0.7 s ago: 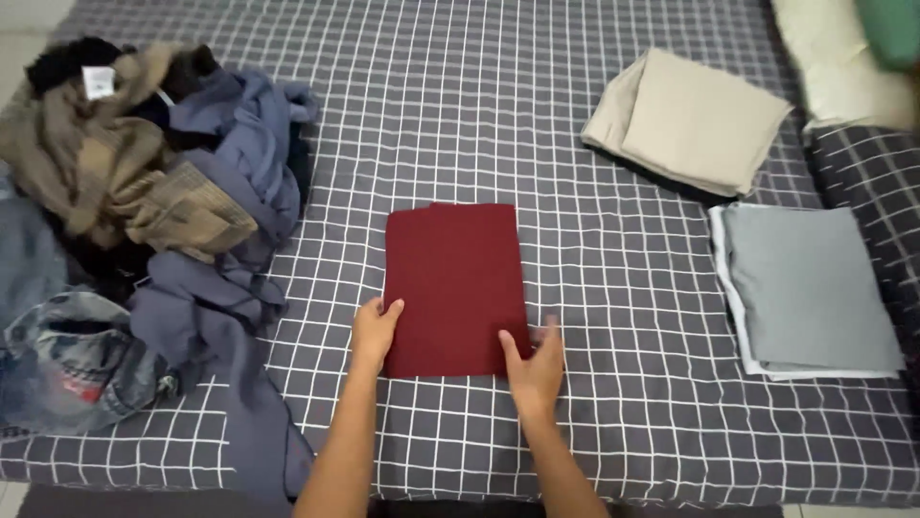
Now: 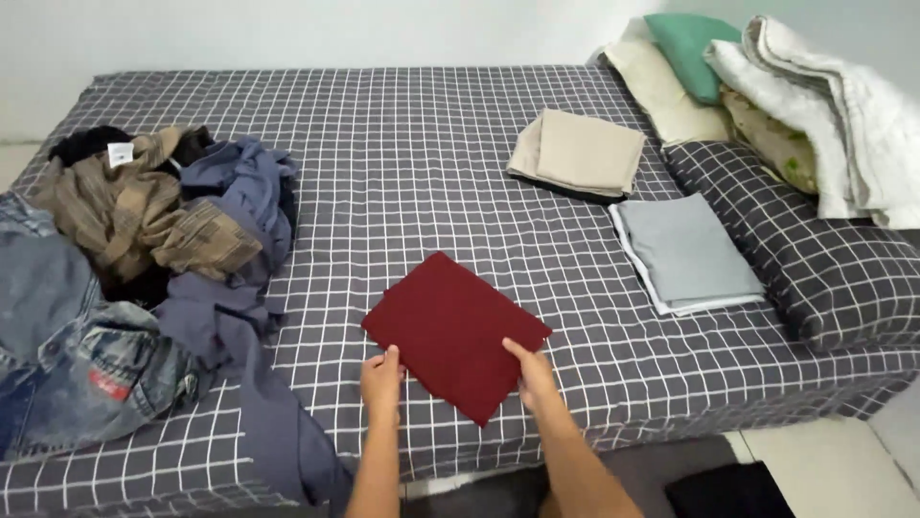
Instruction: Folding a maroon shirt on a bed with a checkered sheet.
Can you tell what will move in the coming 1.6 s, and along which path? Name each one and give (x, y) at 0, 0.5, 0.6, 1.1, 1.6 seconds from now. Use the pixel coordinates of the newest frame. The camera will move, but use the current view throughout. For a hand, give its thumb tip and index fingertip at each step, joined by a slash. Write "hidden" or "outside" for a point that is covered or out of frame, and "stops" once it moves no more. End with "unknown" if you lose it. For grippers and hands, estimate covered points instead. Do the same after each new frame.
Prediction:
folded maroon shirt: (456, 334) (490, 316) (537, 290) (701, 236) (693, 236)
left hand: (393, 348)/(399, 360) (447, 282)/(447, 280) (494, 253)/(494, 252) (673, 207)/(638, 211) (665, 235)/(622, 228)
right hand: (504, 341)/(509, 334) (544, 319)/(541, 318) (594, 301)/(584, 300) (749, 246)/(746, 267) (743, 243)/(742, 270)

